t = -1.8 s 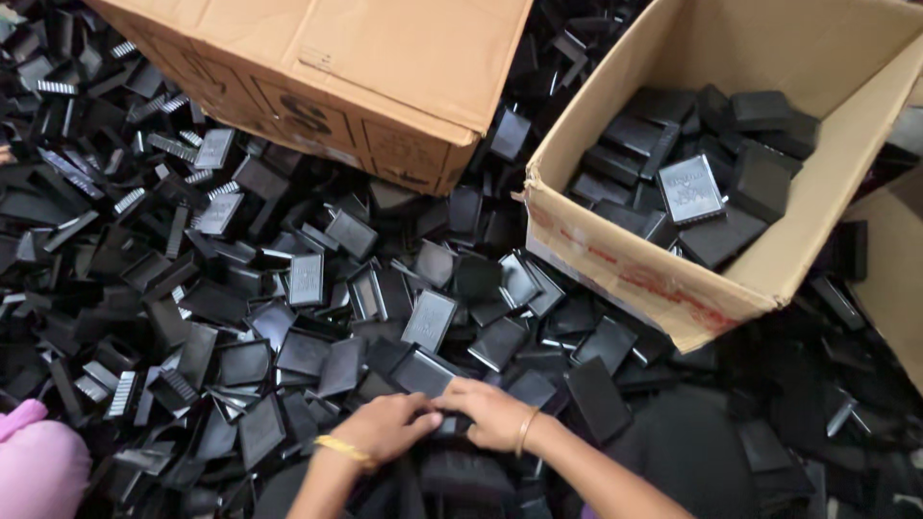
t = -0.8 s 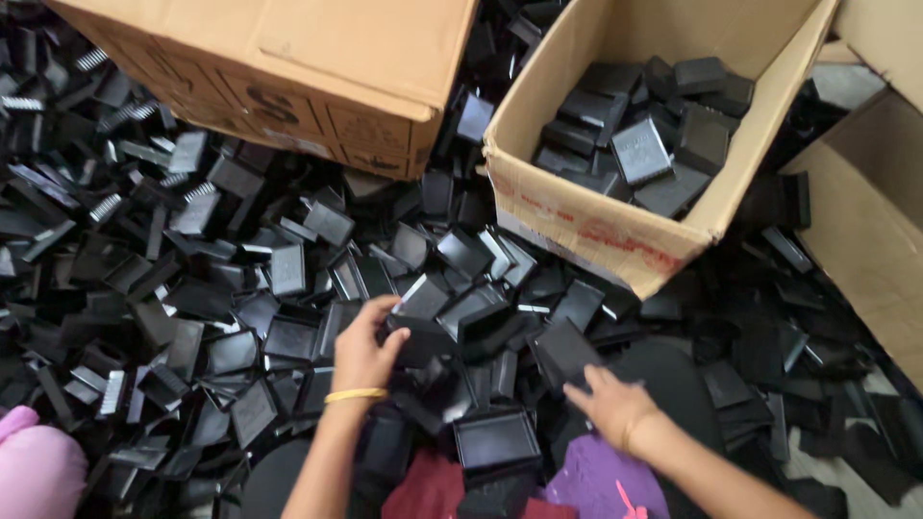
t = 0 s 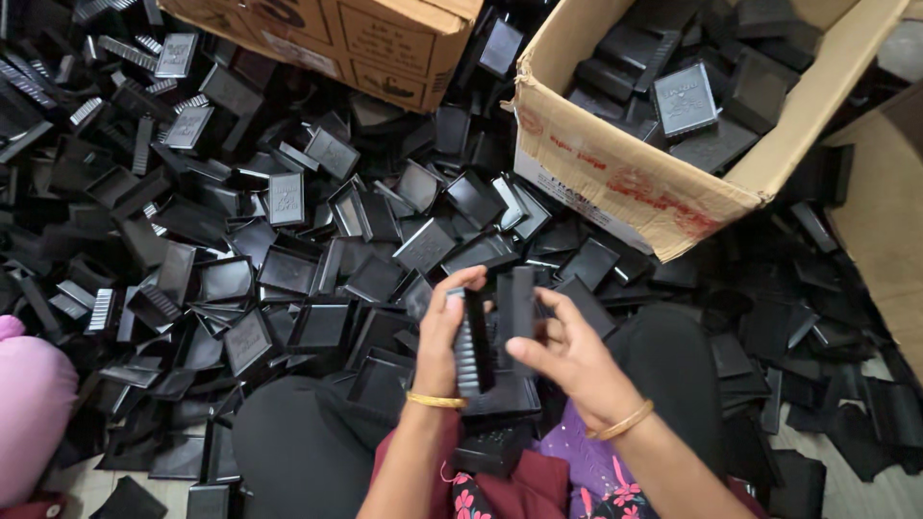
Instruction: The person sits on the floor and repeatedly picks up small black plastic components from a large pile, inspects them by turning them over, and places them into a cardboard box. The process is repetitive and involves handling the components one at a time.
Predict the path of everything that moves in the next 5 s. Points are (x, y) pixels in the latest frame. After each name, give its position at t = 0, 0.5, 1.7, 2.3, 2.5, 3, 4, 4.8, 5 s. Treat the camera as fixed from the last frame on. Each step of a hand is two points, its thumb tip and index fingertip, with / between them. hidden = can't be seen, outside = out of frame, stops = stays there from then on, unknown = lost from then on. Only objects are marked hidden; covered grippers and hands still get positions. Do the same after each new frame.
black plastic case half with ribbed edge: (470, 342) (477, 319) hidden hidden hidden hidden hidden hidden hidden
black plastic case half: (518, 314) (488, 328) hidden hidden hidden hidden hidden hidden hidden
black plastic case half with ribbed edge: hidden hidden (418, 283) (443, 322) (437, 326) (446, 333) hidden hidden hidden
black plastic case half: hidden hidden (502, 294) (481, 284) (465, 306) (457, 329) hidden hidden hidden
black plastic case half with ribbed edge: hidden hidden hidden hidden hidden hidden (388, 339) (427, 296) (390, 293)
black plastic case half: hidden hidden hidden hidden hidden hidden hidden (470, 297) (443, 294)
left hand: (454, 296)/(476, 271) (462, 291)/(484, 274) (408, 295)/(379, 264) (407, 278)/(437, 266) (409, 281)/(447, 270) (417, 284)/(453, 293) (378, 313)/(356, 315) (414, 295)/(410, 254) (374, 282)/(371, 249)
right hand: (511, 350)/(525, 295) (483, 364)/(488, 316) (525, 306)/(517, 299) (482, 317)/(486, 287) (459, 335)/(473, 286) (457, 346)/(455, 315) (403, 307)/(354, 263) (459, 258)/(435, 274) (439, 284)/(430, 273)

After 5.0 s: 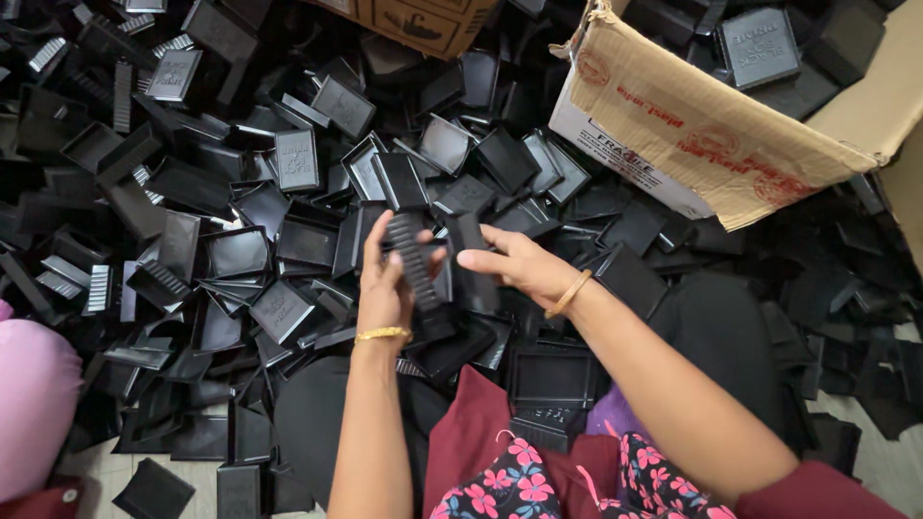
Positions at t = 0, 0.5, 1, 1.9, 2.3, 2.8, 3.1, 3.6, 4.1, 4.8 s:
black plastic case half with ribbed edge: (414, 262) (422, 287) (444, 305) hidden hidden hidden hidden hidden hidden hidden
black plastic case half: (473, 262) (432, 281) (450, 300) hidden hidden hidden hidden hidden hidden hidden
black plastic case half: hidden hidden hidden (383, 229) (387, 235) (413, 265) (419, 266) (397, 267) (426, 266) (450, 261)
embossed black plastic case half: hidden hidden hidden (435, 255) (458, 267) (433, 259) (433, 264) (440, 256) (441, 261) (454, 255)
left hand: (397, 251)/(390, 214) (388, 249)/(418, 226) (410, 242)/(411, 261) (384, 245)/(350, 224) (366, 244)/(336, 205) (373, 233)/(412, 212) (381, 237)/(409, 217) (354, 238)/(382, 217) (385, 229)/(415, 207) (412, 210)/(408, 236)
right hand: (471, 253)/(456, 240) (420, 291)/(443, 262) (444, 285)/(443, 297) (483, 252)/(479, 224) (474, 240)/(474, 235) (435, 280)/(444, 234) (436, 282)/(436, 241) (440, 288)/(441, 233) (442, 288)/(445, 236) (460, 271)/(471, 260)

